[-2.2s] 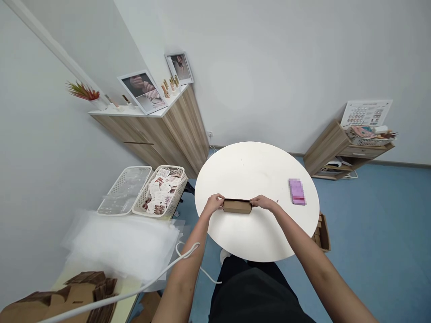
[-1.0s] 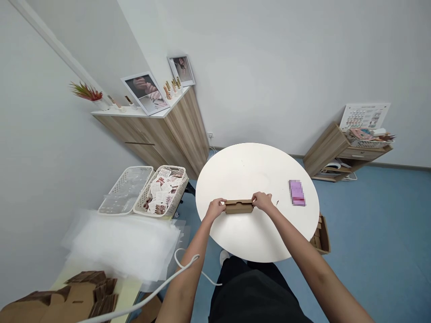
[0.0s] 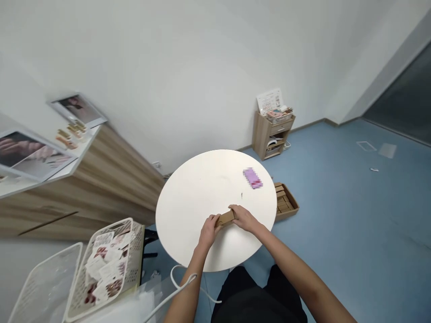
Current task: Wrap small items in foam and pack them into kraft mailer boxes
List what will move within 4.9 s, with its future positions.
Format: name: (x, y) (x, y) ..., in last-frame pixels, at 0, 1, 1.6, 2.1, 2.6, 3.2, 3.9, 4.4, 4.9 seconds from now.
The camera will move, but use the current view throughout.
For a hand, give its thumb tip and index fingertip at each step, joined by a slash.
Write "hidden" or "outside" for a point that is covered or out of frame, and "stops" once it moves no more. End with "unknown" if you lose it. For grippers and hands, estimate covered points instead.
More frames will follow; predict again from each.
kraft mailer box: (226, 218) (294, 196) (274, 197) (276, 196) (289, 186) hidden hidden hidden hidden
left hand: (220, 225)/(223, 215) (290, 203)/(289, 196) (270, 201)/(270, 198) (274, 203)/(273, 198) (290, 202)/(290, 195) (235, 310)/(229, 301) outside outside outside
right hand: (235, 220)/(228, 210) (302, 199)/(293, 194) (279, 200)/(278, 198) (282, 202)/(280, 200) unknown

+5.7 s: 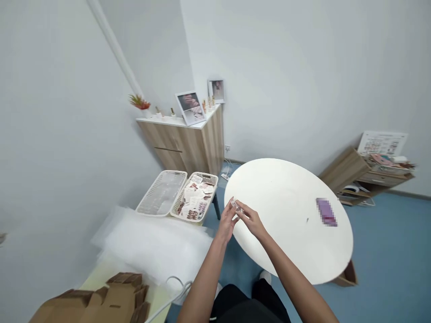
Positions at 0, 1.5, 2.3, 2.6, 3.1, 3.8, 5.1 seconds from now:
clear plastic case: (235, 205) (263, 217) (263, 217) (263, 217) (263, 217) (264, 217) (266, 220)
card of dark red press-on nails: hidden hidden (189, 211) (196, 198) (257, 209) (260, 216) hidden
left hand: (236, 207)/(234, 198) (206, 216)/(206, 211) (198, 225)/(195, 217) (199, 222)/(197, 215) (249, 225)/(245, 209) (256, 225)/(257, 215) (256, 229)/(265, 220)
right hand: (237, 212)/(235, 201) (232, 198)/(231, 194) (193, 213)/(194, 213) (202, 198)/(204, 200) (261, 209)/(264, 211) (271, 216)/(272, 215) (266, 231)/(262, 222)

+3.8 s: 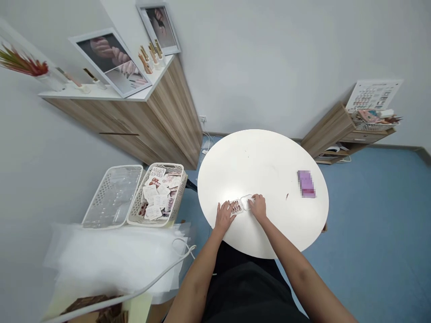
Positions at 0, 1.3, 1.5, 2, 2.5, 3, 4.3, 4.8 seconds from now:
clear plastic case: (241, 205) (241, 210) (241, 210) (249, 198) (255, 179) stops
card of dark red press-on nails: (235, 207) hidden hidden hidden (255, 179) (259, 178) (257, 180) (257, 180)
clear plastic case: hidden hidden hidden hidden hidden hidden (130, 216) (117, 220)
left hand: (234, 213)/(234, 202) (233, 218)/(242, 207) (234, 219)/(243, 207) (242, 227)/(234, 202) (245, 230)/(235, 202) (243, 224)/(236, 209) (166, 246)/(143, 247) (147, 247)/(137, 243)
right hand: (250, 201)/(251, 199) (244, 218)/(240, 209) (245, 218)/(240, 209) (254, 206)/(251, 200) (260, 185)/(259, 181) (245, 186)/(244, 181) (121, 222)/(126, 212) (107, 219)/(120, 212)

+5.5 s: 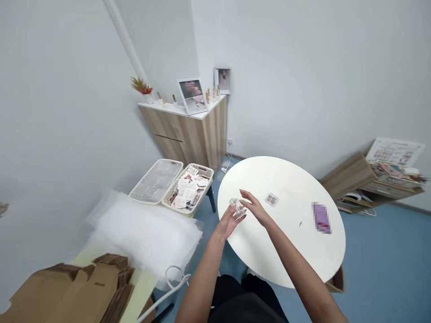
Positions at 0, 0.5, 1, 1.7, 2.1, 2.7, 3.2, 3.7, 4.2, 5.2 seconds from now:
clear plastic case: (237, 207) (270, 215) (280, 219) (275, 221) (275, 221) (275, 221) (275, 221) (275, 221) (275, 221) (283, 219)
card of mauve press-on nails: hidden hidden hidden hidden hidden (195, 195) (215, 188) (272, 216) (274, 216) (279, 217)
left hand: (235, 205)/(239, 201) (273, 213)/(273, 212) (273, 214)/(272, 213) (240, 210)/(241, 206) (194, 213)/(192, 205) (196, 211)/(193, 202) (215, 202)/(206, 190) (263, 228)/(262, 213) (274, 228)/(271, 216) (274, 222)/(270, 210)
right hand: (240, 201)/(239, 191) (278, 220)/(272, 209) (295, 218)/(289, 219) (274, 210)/(274, 206) (207, 194)/(206, 192) (198, 197)/(197, 198) (220, 187)/(223, 189) (274, 216)/(275, 219) (310, 221)/(308, 215) (296, 223)/(295, 218)

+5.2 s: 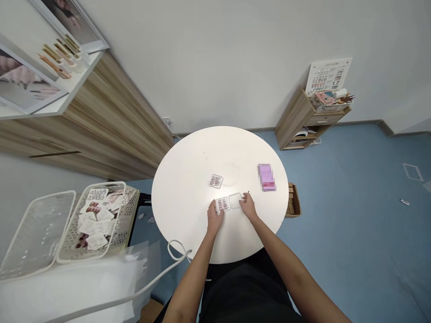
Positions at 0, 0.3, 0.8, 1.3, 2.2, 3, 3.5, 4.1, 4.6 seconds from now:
clear plastic case: (229, 202) (226, 206) (227, 206) (229, 206) (226, 184) stops
card of mauve press-on nails: (222, 204) (226, 206) (227, 205) (229, 206) (226, 184) stops
white foam sheet: (71, 291) (71, 291) (71, 291) (71, 291) (71, 291) (71, 291) (87, 296) (107, 269) (191, 215)
left hand: (221, 209)/(215, 198) (220, 212)/(216, 203) (223, 217)/(226, 204) (224, 216)/(228, 204) (212, 200)/(209, 190) outside/(82, 320) outside (122, 274)/(133, 264) (212, 230)/(212, 227)
right hand: (241, 200)/(242, 194) (232, 204)/(229, 199) (233, 214)/(228, 205) (232, 212)/(229, 201) (224, 188)/(219, 178) (119, 289)/(105, 291) (98, 296)/(78, 301) (148, 225)/(138, 230) (229, 208)/(221, 208)

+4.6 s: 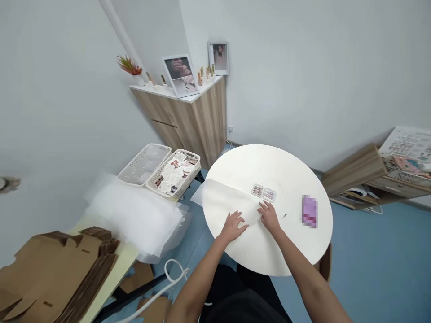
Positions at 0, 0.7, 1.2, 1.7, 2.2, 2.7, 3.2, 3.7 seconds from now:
clear plastic case: (257, 190) (257, 190) (257, 188) (253, 188) (232, 211) stops
card of dark red press-on nails: (257, 190) (257, 190) (256, 189) (253, 189) (232, 212) hidden hidden hidden
white foam sheet: (230, 203) (240, 208) (236, 201) stops
left hand: (246, 223)/(245, 221) (243, 220)/(237, 203) unknown
right hand: (265, 214)/(257, 211) (254, 238)/(250, 226) (256, 196)/(258, 185) (255, 193)/(252, 179) (234, 218)/(230, 204) (242, 233)/(242, 225) (249, 214)/(249, 216) (251, 214)/(250, 213)

